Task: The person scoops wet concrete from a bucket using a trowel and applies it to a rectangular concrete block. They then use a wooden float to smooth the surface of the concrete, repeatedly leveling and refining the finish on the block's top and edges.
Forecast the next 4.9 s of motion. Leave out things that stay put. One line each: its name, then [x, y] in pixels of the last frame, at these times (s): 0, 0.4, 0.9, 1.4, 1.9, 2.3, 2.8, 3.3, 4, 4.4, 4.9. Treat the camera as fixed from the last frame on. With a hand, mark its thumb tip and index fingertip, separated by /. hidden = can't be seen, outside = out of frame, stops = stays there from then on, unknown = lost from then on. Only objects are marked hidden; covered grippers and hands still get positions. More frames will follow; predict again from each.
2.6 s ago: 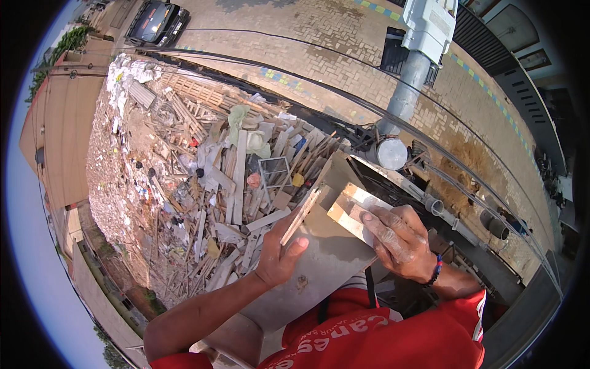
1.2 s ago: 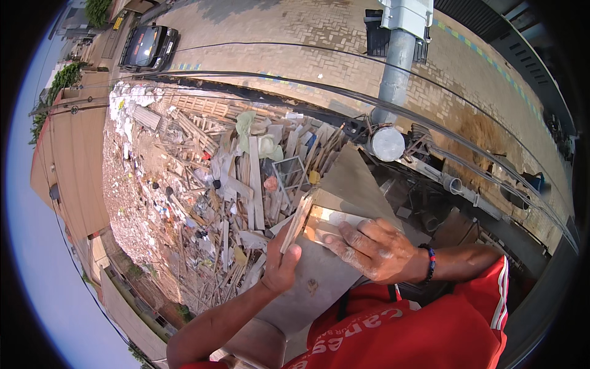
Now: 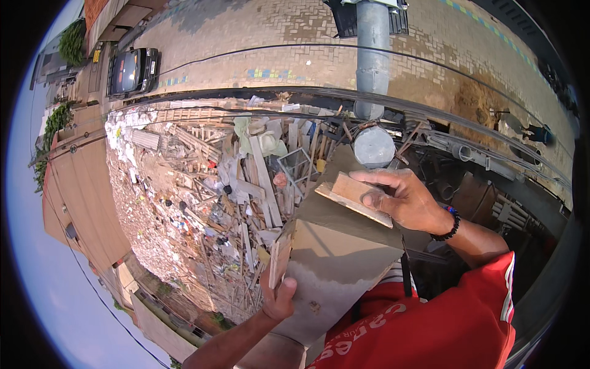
wooden float with block handle: [355, 196] [355, 185] [347, 189] [375, 194] [354, 184] [366, 211] [367, 195] [402, 208] [344, 238] [345, 239] [335, 241]
flat wooden edging board: [279, 259] [280, 259] [282, 257] [283, 255] [283, 256] [284, 256] [283, 256] [286, 255] [288, 248] stops
left hand: [293, 281]/[288, 249] [292, 282]/[289, 249] [294, 280]/[289, 249] [295, 279]/[291, 248] [295, 280]/[291, 248] [296, 279]/[291, 247] [294, 279]/[290, 248] [295, 279]/[290, 246] [292, 271]/[292, 240] stops
right hand: [368, 201]/[355, 179] [365, 188]/[356, 173] [355, 189]/[344, 175] [386, 197]/[367, 177] [364, 182]/[354, 173] [380, 207]/[362, 188] [377, 193]/[369, 184] [418, 216]/[397, 185] [373, 268]/[346, 252] [373, 266]/[348, 251] [366, 265]/[337, 249]

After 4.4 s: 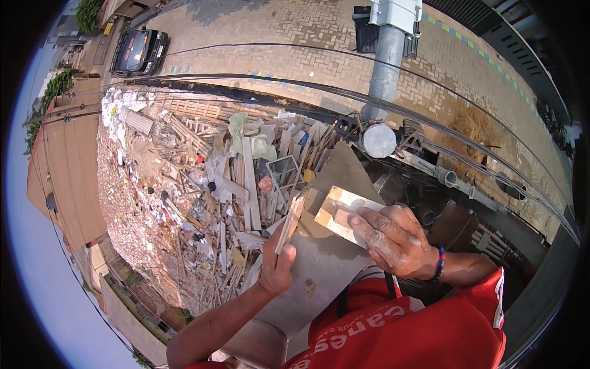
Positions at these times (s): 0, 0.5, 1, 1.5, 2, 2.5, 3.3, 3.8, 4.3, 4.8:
wooden float with block handle: [350, 217] [340, 219] [367, 196] [430, 217] [361, 269] [353, 220] [337, 210] [332, 236] [338, 261] [365, 226]
right hand: [371, 247]/[354, 226] [365, 247]/[343, 224] [381, 198]/[372, 176] [436, 223]/[432, 202] [383, 277]/[366, 265] [374, 250]/[355, 231] [364, 242]/[340, 221] [355, 262]/[331, 246] [362, 271]/[338, 260] [381, 261]/[365, 246]

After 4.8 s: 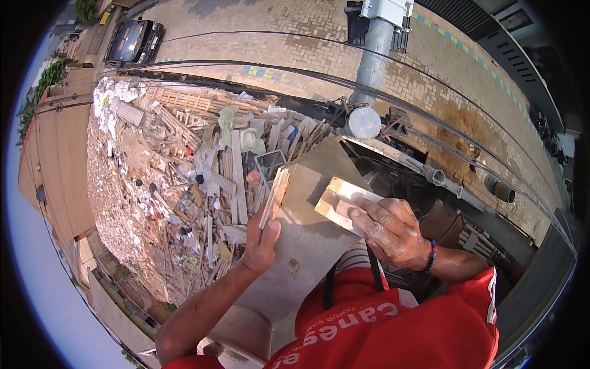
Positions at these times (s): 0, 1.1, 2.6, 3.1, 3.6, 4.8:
wooden float with block handle: [348, 206] [417, 196] [319, 235] [314, 231] [314, 210] [321, 252]
left hand: [275, 222]/[278, 200] [284, 220]/[283, 192] [283, 218]/[288, 190] [279, 218]/[286, 191] [279, 218]/[285, 191] [271, 220]/[272, 200]
right hand: [366, 243]/[348, 225] [424, 201]/[421, 182] [347, 246]/[323, 234] [344, 243]/[315, 230] [340, 233]/[312, 214] [343, 260]/[319, 247]

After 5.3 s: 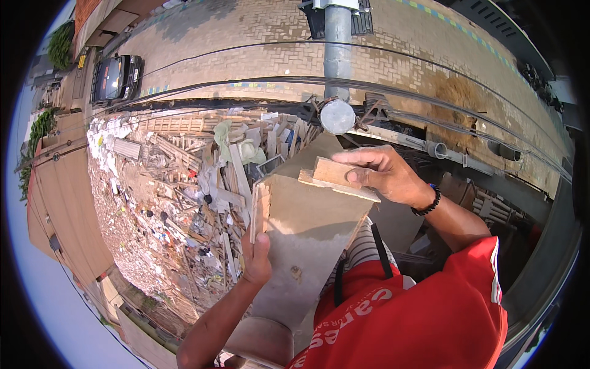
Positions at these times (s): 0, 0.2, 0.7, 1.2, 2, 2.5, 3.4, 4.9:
wooden float with block handle: [338, 177] [374, 189] [343, 202] [320, 220] [302, 203] [321, 253] [363, 179] [360, 171]
flat wooden edging board: [261, 211] [261, 211] [261, 210] [269, 205] [269, 204] [262, 206] [254, 217] [254, 235]
left hand: [263, 235]/[264, 212] [264, 236]/[265, 209] [265, 233]/[264, 208] [269, 228]/[271, 208] [270, 229]/[270, 206] [263, 229]/[269, 220] [258, 239]/[261, 226] [262, 256]/[260, 227]
right hand: [352, 178]/[338, 159] [383, 188]/[371, 173] [367, 229]/[348, 209] [348, 240]/[321, 227] [333, 224]/[301, 209] [346, 262]/[318, 254] [377, 192]/[366, 166] [349, 155]/[345, 151]

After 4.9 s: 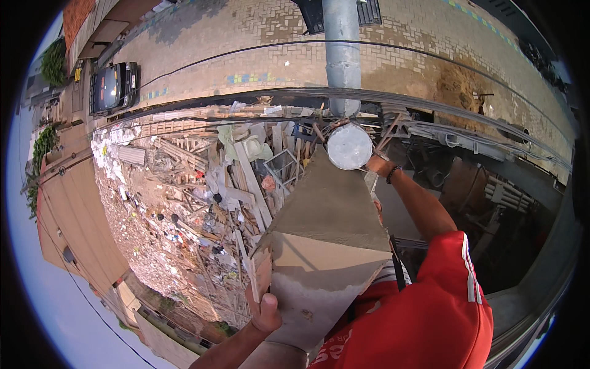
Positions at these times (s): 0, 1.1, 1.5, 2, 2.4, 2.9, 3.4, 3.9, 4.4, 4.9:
wooden float with block handle: [372, 177] [371, 176] [328, 192] [389, 183] [372, 173] [341, 170] [365, 238] [363, 195] [387, 239] [345, 283]
flat wooden edging board: [261, 273] [264, 273] [265, 272] [264, 272] [260, 274] [262, 272] [264, 257] [266, 247] [269, 242] [270, 235]
left hand: [272, 297]/[268, 261] [275, 295]/[271, 260] [278, 294]/[272, 256] [277, 294]/[271, 261] [273, 296]/[270, 261] [275, 291]/[268, 259] [276, 280]/[270, 254] [276, 274]/[270, 248] [280, 267]/[274, 240] [281, 258]/[278, 233]
right hand: [359, 160]/[354, 155] [351, 156]/[347, 149] [334, 189]/[323, 177] [396, 178]/[387, 166] [362, 147]/[358, 141] [350, 164]/[345, 159] [382, 229]/[363, 210] [371, 193]/[359, 180] [408, 243]/[402, 218] [376, 283]/[350, 284]

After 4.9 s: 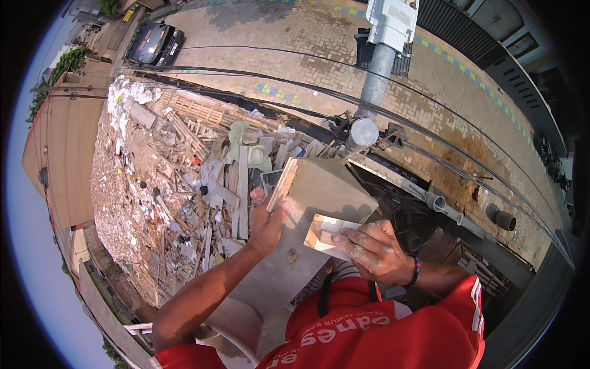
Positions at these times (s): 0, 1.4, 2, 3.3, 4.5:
wooden float with block handle: [335, 237] [338, 199] [348, 217] [345, 188] [328, 187]
flat wooden edging board: [283, 184] [297, 169] [296, 165] [300, 156] [298, 161]
left hand: [286, 203]/[288, 189] [286, 186]/[296, 179] [287, 183]/[296, 172] [295, 168]/[303, 160] [289, 168]/[300, 168]
right hand: [358, 250]/[342, 231] [357, 219]/[340, 201] [364, 240]/[349, 226] [362, 209]/[346, 191] [347, 202]/[326, 186]

